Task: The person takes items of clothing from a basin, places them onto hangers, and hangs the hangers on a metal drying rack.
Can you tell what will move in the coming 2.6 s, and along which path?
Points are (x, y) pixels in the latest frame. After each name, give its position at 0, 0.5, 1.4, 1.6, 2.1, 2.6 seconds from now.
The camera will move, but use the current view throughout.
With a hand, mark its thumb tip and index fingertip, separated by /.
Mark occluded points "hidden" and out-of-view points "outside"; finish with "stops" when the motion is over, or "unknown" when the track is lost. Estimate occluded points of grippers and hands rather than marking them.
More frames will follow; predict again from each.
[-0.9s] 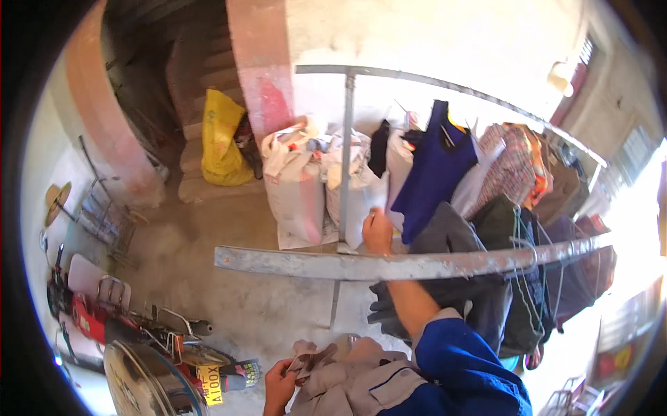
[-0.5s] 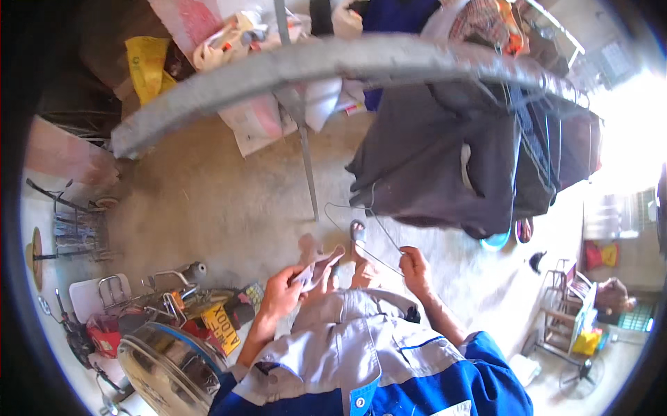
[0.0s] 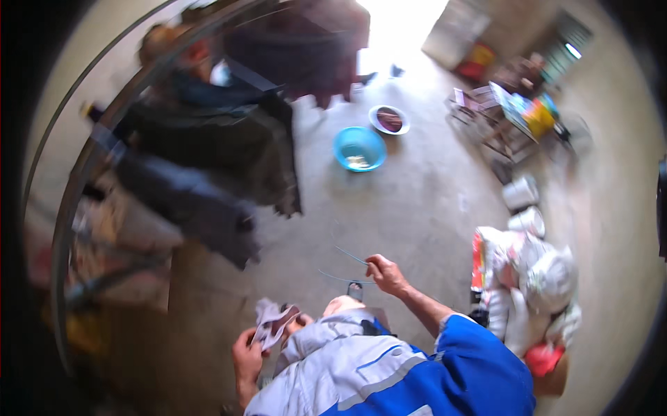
pale pink underwear: (273, 322) (344, 281) (383, 198) (377, 171) (358, 141) (374, 122)
light blue wire hanger: (349, 268) (439, 252) (449, 196) (435, 181) (389, 100) (398, 89)
left hand: (258, 341)/(261, 330) (315, 294)/(321, 285) (367, 201)/(374, 195) (362, 179)/(368, 172) (350, 146)/(351, 140) (368, 133)/(365, 127)
right hand: (373, 265)/(369, 260) (437, 251)/(433, 238) (466, 191)/(465, 193) (458, 171)/(456, 174) (414, 110)/(408, 113) (405, 82)/(403, 86)

